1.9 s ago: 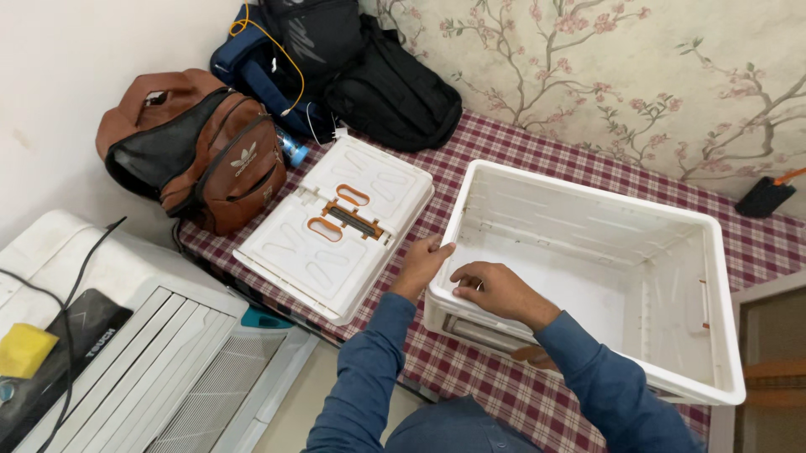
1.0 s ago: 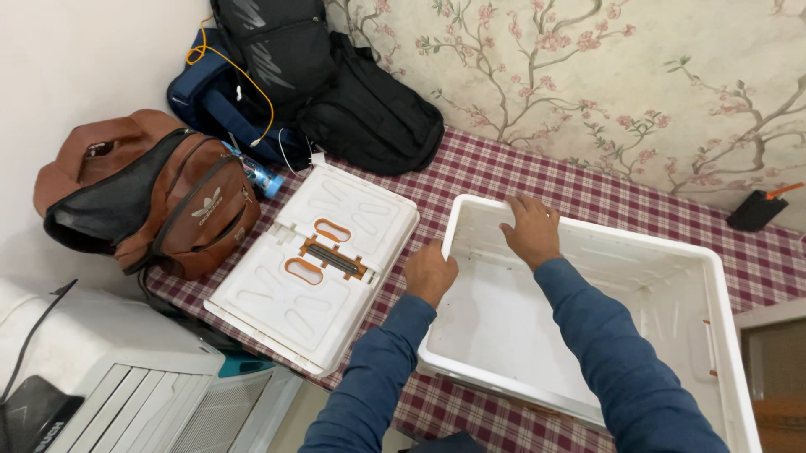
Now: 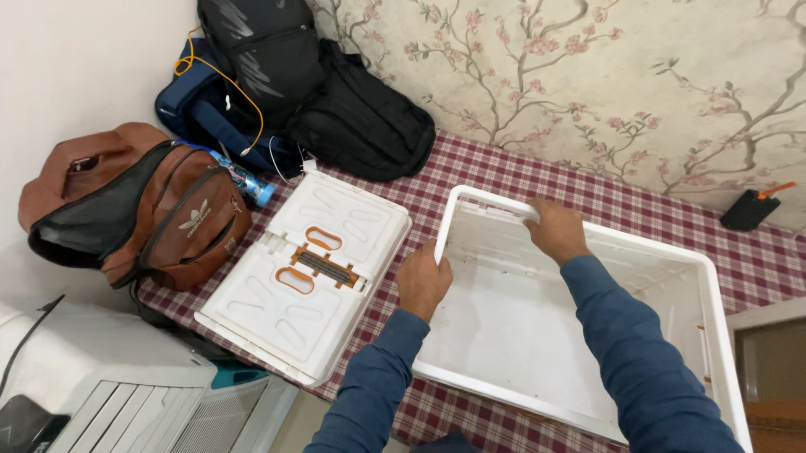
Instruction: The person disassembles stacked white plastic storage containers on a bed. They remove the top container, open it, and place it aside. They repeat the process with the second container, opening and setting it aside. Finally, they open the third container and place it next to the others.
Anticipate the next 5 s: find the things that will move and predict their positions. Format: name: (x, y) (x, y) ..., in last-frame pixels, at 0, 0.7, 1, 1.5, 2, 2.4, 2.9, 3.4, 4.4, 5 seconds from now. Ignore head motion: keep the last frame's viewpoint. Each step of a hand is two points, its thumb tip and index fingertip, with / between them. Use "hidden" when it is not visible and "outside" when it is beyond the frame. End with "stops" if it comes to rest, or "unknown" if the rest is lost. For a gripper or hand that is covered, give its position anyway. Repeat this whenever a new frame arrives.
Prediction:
white foldable storage box: (569, 321) (560, 321) (562, 329) (548, 327) (554, 323) (560, 316) (568, 337) (586, 344) stops
white rectangular rim frame: (576, 317) (557, 318) (558, 326) (545, 325) (555, 317) (561, 305) (565, 320) (600, 320) outside outside
left hand: (443, 259)/(434, 244) (502, 274)/(485, 241) (586, 291)/(578, 261) (674, 321)/(675, 293) (689, 353)/(688, 324) (700, 421)/(695, 395) outside outside outside outside
right hand: (526, 221)/(533, 204) (672, 261)/(678, 239) (717, 272)/(723, 254) (745, 265)/(759, 254) (768, 294)/(777, 285) (765, 362)/(773, 355) (761, 411)/(761, 399) outside outside outside

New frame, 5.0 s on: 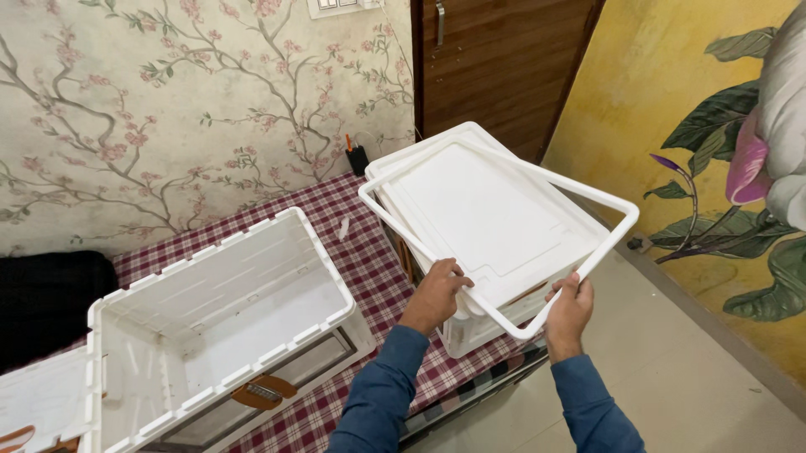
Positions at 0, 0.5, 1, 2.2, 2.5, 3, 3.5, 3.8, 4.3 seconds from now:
white rectangular rim frame: (497, 229) (502, 210) (485, 209) stops
left hand: (455, 289)/(471, 282) (474, 280)/(467, 257) (476, 280)/(453, 255) (363, 337)/(339, 316) (309, 367)/(301, 351) (303, 356)/(301, 345) (302, 351)/(300, 343) (303, 352)/(302, 342) (285, 367)/(278, 348)
right hand: (575, 273)/(567, 269) (577, 261)/(570, 259) (534, 268)/(560, 267) (399, 328)/(400, 311) (338, 365)/(334, 349) (337, 344)/(329, 321) (334, 349)/(327, 318) (338, 349)/(331, 317) (335, 354)/(334, 315)

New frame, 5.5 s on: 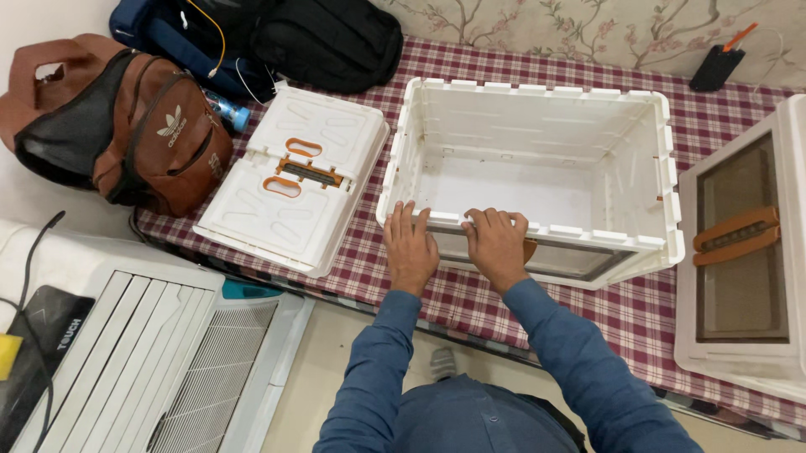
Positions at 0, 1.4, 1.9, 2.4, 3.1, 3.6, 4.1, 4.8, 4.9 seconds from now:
white foldable storage box: (529, 182) (545, 167) (541, 149) (529, 161) (524, 184) (528, 131) (532, 146) stops
left hand: (427, 235)/(425, 209) (466, 210)/(465, 174) (464, 189)/(468, 151) (460, 188)/(461, 153) (452, 198)/(455, 172) (445, 100)/(442, 80) (439, 112)/(420, 79) (526, 123)/(540, 83) (525, 128)/(538, 86)
right hand: (464, 223)/(468, 216) (510, 220)/(513, 178) (505, 200)/(511, 154) (490, 193)/(499, 157) (486, 197)/(502, 169) (472, 116)/(477, 91) (502, 114)/(511, 75) (614, 132)/(655, 96) (616, 133)/(660, 98)

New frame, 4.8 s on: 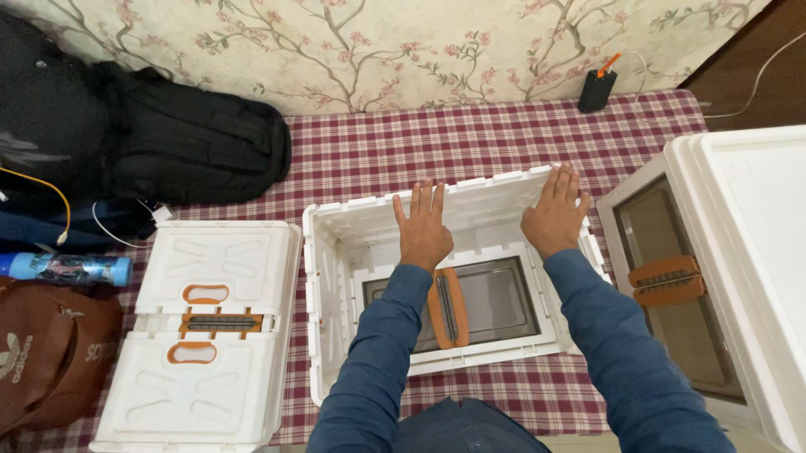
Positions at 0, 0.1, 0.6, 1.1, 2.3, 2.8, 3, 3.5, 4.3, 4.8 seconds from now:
white foldable storage box: (456, 277) (456, 277) (461, 298) (458, 304) (461, 295) (489, 338) (491, 337) (458, 329) (448, 322) (419, 353)
left hand: (439, 227)/(439, 184) (438, 233)/(438, 188) (446, 268)/(449, 225) (430, 322)/(436, 302) (459, 335)/(443, 308) (521, 306)/(508, 288) (524, 305)/(513, 288) (479, 318)/(471, 304) (400, 336)/(390, 314) (278, 369)/(258, 352)
right hand: (530, 206)/(558, 166) (532, 207)/(563, 166) (466, 239)/(469, 217) (478, 323)/(470, 298) (483, 326)/(485, 296) (604, 313)/(634, 283) (647, 318)/(675, 293) (516, 351)/(524, 324) (460, 348)/(466, 327) (316, 377)/(303, 344)

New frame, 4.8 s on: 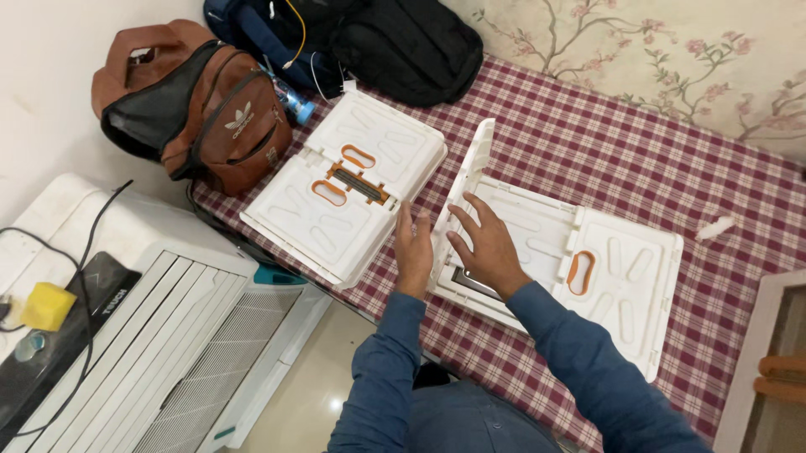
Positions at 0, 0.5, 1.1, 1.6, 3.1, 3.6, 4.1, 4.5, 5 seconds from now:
white foldable storage box: (554, 258) (561, 265) (562, 277) stops
white rectangular rim frame: hidden hidden hidden hidden outside outside (774, 329) (575, 279) (562, 280)
left hand: (425, 216)/(410, 200) (522, 283)/(510, 239) (530, 318)/(530, 282) (551, 291)/(541, 264) outside outside (632, 334)/(622, 321) (502, 308)/(495, 304) (515, 324)/(510, 321)
right hand: (453, 235)/(457, 205) (533, 239)/(546, 222) (566, 307)/(580, 295) (579, 297)/(592, 283) outside outside outside (689, 379)/(712, 361) (668, 348)/(686, 339)

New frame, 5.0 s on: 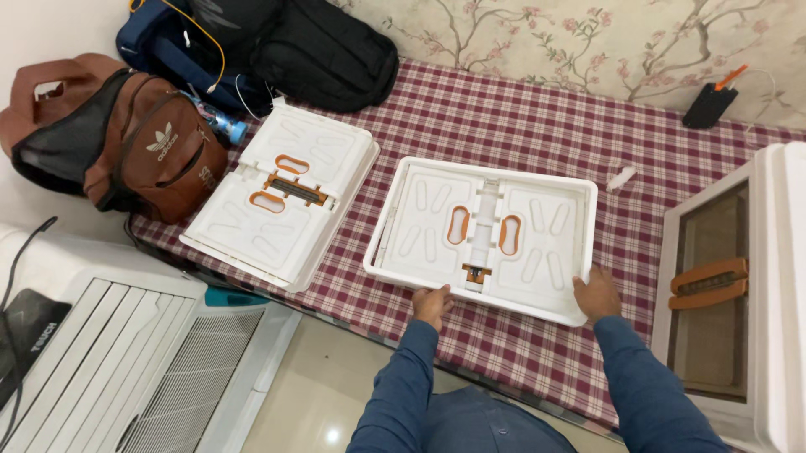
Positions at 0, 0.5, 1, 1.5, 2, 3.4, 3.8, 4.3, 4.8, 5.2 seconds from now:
white plastic lid: (793, 289) (793, 289) (793, 289) (793, 289) (793, 289) (729, 234) (556, 219) (489, 236) (482, 238) (481, 244)
left hand: (448, 286)/(445, 286) (453, 291)/(450, 286) (451, 293)/(448, 294) (460, 291)/(458, 294) (542, 311)/(542, 310) (667, 263)/(660, 254) (514, 266)/(506, 261) (472, 294)/(456, 292) (472, 293)/(440, 294) (472, 294)/(447, 294)
right hand: (574, 277)/(589, 267) (575, 275)/(590, 260) (579, 285)/(603, 271) (583, 303)/(605, 290) (664, 320)/(673, 308) outside (671, 330)/(708, 294) (595, 294)/(606, 265) (581, 287)/(593, 264) (581, 281)/(592, 270)

